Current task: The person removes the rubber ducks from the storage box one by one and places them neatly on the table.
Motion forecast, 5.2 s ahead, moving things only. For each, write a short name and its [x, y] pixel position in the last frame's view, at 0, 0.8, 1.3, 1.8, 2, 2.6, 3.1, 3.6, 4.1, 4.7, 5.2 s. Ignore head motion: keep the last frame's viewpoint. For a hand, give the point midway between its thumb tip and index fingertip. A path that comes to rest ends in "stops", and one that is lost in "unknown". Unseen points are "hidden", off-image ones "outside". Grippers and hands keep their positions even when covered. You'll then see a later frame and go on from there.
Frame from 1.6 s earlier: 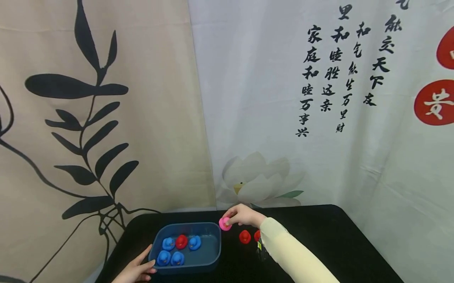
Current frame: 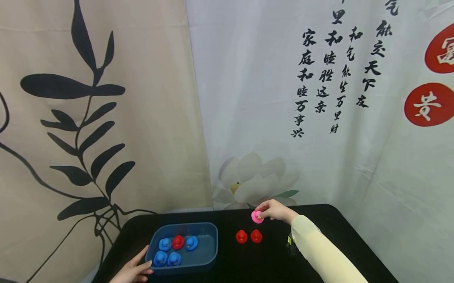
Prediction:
pink rubber duck: [258, 217] [267, 222] [272, 225] [272, 228] [273, 230] [271, 234] stops
right hand: [252, 214] [263, 220] [267, 223] [268, 225] [268, 228] [266, 233] [267, 234] [267, 233] [268, 225] [247, 214] [228, 216]

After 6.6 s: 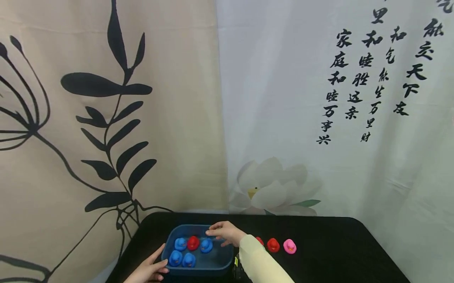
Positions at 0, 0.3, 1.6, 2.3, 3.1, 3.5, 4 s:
blue rubber duck: [206, 245] [206, 245] [206, 246] [206, 245] [208, 237] [216, 236] [223, 233]
right hand: [205, 231] [201, 236] [200, 243] [201, 243] [202, 236] [210, 234] [218, 232]

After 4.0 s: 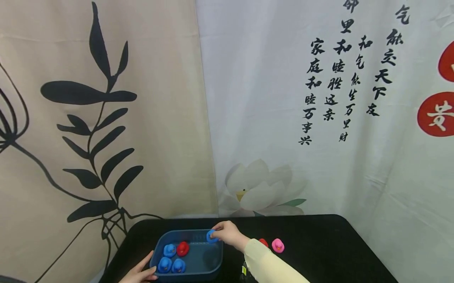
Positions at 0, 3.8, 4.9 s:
blue rubber duck: [212, 236] [275, 226] [288, 233]
right hand: [206, 235] [272, 223] [284, 231]

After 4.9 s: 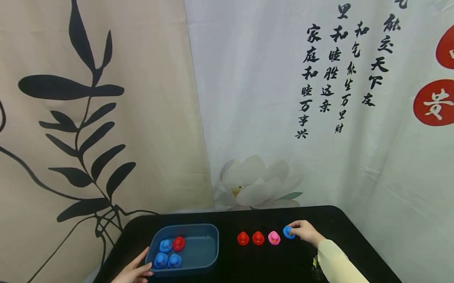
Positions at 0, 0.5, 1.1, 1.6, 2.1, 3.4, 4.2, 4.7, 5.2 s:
right hand: [284, 230] [286, 234] [285, 236] [286, 234] [285, 231] [211, 227] [179, 241] [172, 245] [168, 252]

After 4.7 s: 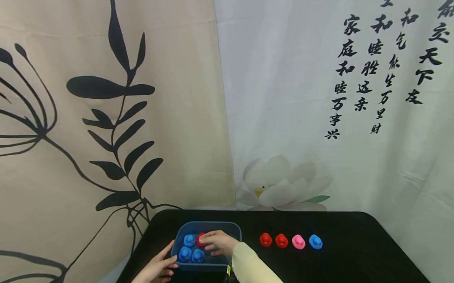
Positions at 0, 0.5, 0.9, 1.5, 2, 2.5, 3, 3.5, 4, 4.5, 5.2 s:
blue rubber duck: [198, 256] [198, 256] [198, 256] [198, 258] [199, 257] [200, 258] [201, 255] [207, 246] [213, 243] [222, 241] [236, 235]
right hand: [197, 239] [193, 246] [191, 251] [192, 256] [194, 255] [191, 258] [194, 253] [201, 244] [207, 241] [216, 239] [230, 232]

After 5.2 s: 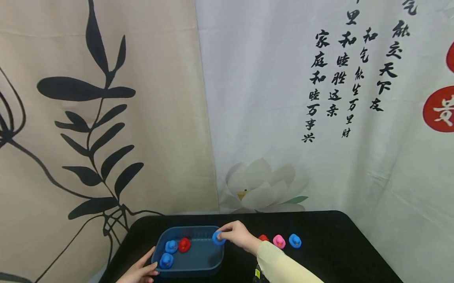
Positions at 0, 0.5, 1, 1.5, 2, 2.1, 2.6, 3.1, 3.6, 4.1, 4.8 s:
blue rubber duck: [219, 238] [231, 238] [239, 242] [245, 249] [249, 254] [249, 256] [250, 261] stops
right hand: [213, 235] [226, 233] [234, 237] [239, 243] [242, 249] [243, 251] [244, 256] [243, 257] [244, 257] [245, 255] [240, 240]

